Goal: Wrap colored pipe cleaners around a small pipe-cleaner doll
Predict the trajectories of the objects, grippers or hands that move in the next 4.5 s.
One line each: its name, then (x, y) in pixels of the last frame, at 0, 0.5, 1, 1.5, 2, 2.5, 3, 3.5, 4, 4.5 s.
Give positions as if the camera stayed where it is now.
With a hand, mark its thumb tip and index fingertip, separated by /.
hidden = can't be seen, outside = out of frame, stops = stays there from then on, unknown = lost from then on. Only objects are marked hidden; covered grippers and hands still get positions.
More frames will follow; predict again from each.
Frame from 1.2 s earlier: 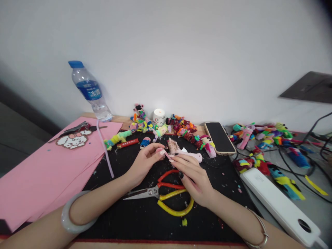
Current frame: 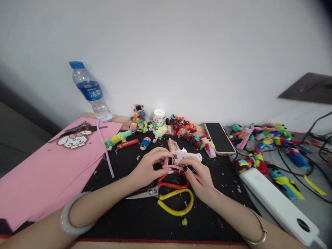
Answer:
small doll with pink pipe cleaner: (168, 165) (168, 165) (168, 165) (168, 164) (167, 161) (166, 158) (166, 157) (162, 155) (161, 152) (162, 152)
left hand: (170, 170)/(174, 159) (169, 169)/(175, 160) (170, 170)/(175, 162) (170, 169)/(174, 159) (170, 166)/(173, 157) (169, 162)/(170, 151) (169, 160)/(169, 148) (162, 151)/(162, 139) (159, 148)/(159, 139) (161, 148)/(160, 143)
right hand: (185, 168)/(179, 167) (185, 169)/(178, 167) (184, 169)/(178, 167) (185, 170)/(174, 166) (184, 170)/(173, 165) (185, 172)/(173, 164) (184, 172)/(174, 162) (170, 193)/(164, 181) (176, 200)/(169, 186) (180, 200)/(174, 189)

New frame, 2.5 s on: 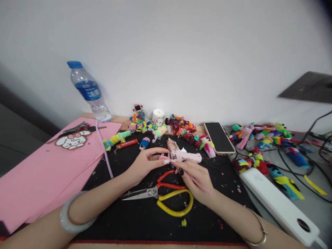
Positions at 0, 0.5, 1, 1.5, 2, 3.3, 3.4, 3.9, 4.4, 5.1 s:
small doll with pink pipe cleaner: (165, 158) (165, 157) (161, 156) (160, 152) (161, 152) (156, 150) stops
scissors with red and yellow handles: (156, 192) (156, 192) (156, 192) (157, 193) (159, 190) (175, 164) stops
left hand: (168, 162)/(169, 152) (167, 160)/(168, 148) (161, 151)/(160, 139) (158, 148)/(158, 139) (160, 148)/(159, 143) (160, 152)/(156, 149) stops
right hand: (184, 172)/(172, 164) (183, 172)/(173, 162) (169, 194)/(162, 181) (175, 201)/(168, 187) (179, 200)/(173, 190) (179, 178)/(181, 168) (179, 176)/(183, 169) (177, 174)/(183, 169) (177, 175)/(183, 172) (179, 174)/(183, 168)

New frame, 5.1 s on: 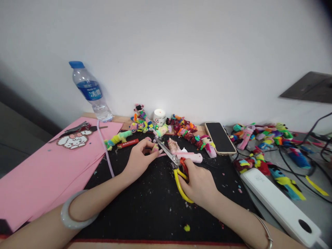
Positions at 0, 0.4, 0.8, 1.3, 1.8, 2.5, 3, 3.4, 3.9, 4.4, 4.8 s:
small doll with pink pipe cleaner: (157, 150) (157, 150) (157, 150) (157, 150) (158, 150) (158, 150) (156, 150) (158, 151) (159, 154) (165, 166) (165, 156)
scissors with red and yellow handles: (176, 163) (176, 162) (176, 164) (176, 164) (177, 165) (177, 165) (175, 166) (164, 191) stops
left hand: (160, 151)/(156, 150) (159, 150)/(155, 151) (160, 150)/(154, 151) (158, 151)/(154, 152) (158, 151)/(155, 152) (159, 151)/(156, 152) (159, 149)/(155, 148) (157, 146)/(155, 142) (160, 147)/(158, 142) (168, 159)/(169, 155) (169, 165)/(171, 148)
right hand: (180, 174)/(184, 168) (180, 177)/(184, 168) (180, 179)/(184, 168) (180, 175)/(184, 169) (180, 175)/(185, 170) (181, 174)/(186, 172) (179, 176)/(183, 170) (170, 199)/(171, 183) (177, 181)/(174, 177) (181, 176)/(179, 177) (186, 166)/(186, 175)

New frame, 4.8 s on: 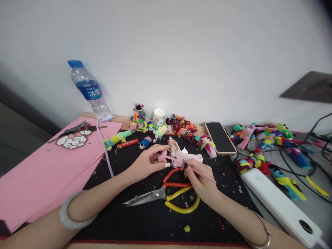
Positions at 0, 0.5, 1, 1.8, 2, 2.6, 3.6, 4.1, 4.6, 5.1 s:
small doll with pink pipe cleaner: (165, 156) (166, 153) (166, 152) (168, 154) (168, 154) (169, 156) (161, 144) (162, 144) (161, 142) (164, 147)
left hand: (169, 166)/(171, 148) (167, 159)/(167, 147) (166, 156)/(167, 147) (166, 154)/(164, 151) (166, 153)/(165, 152) (167, 156)/(167, 155) (160, 146)/(157, 142) (162, 148)/(158, 144) (160, 145)/(157, 142) (164, 150)/(162, 146)
right hand: (187, 166)/(186, 175) (188, 164)/(187, 175) (187, 166)/(188, 176) (184, 171)/(186, 179) (185, 169)/(189, 180) (193, 158)/(190, 162) (185, 169)/(182, 171) (187, 163)/(184, 151) (185, 161)/(184, 157) (185, 161)/(184, 156)

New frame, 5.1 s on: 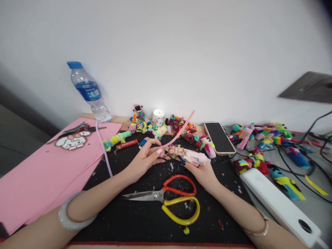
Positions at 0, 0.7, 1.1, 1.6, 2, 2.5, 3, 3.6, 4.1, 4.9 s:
small doll with pink pipe cleaner: (162, 147) (162, 148) (162, 148) (162, 148) (162, 147) (162, 146) (162, 145) (161, 144) (161, 144) (156, 138)
pale pink hot glue gun: (187, 155) (187, 155) (187, 155) (187, 155) (187, 155) (186, 155) (186, 156) (185, 157) (184, 157) (179, 159)
left hand: (162, 150)/(161, 147) (163, 151)/(160, 147) (162, 151)/(160, 147) (161, 150)/(159, 147) (161, 150)/(159, 146) (161, 149)/(158, 145) (160, 148)/(158, 145) (160, 148)/(157, 144) (160, 148)/(157, 143) (154, 143)/(151, 140)

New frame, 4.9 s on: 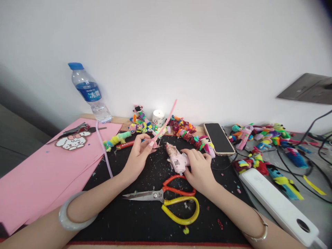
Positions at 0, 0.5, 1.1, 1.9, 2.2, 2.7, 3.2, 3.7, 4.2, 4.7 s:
small doll with pink pipe cleaner: (156, 138) (168, 157) (166, 156) (163, 150) (163, 150) (164, 152) stops
left hand: (154, 143)/(151, 141) (167, 160)/(168, 157) (164, 157)/(164, 153) (160, 151)/(158, 148) (160, 151)/(158, 148) (160, 151)/(158, 149) (161, 153)/(160, 150) stops
right hand: (188, 166)/(182, 154) (187, 165)/(187, 154) (186, 166)/(180, 165) (183, 172)/(172, 164) (180, 177)/(168, 164) (177, 181)/(166, 167) (177, 183)/(164, 168) stops

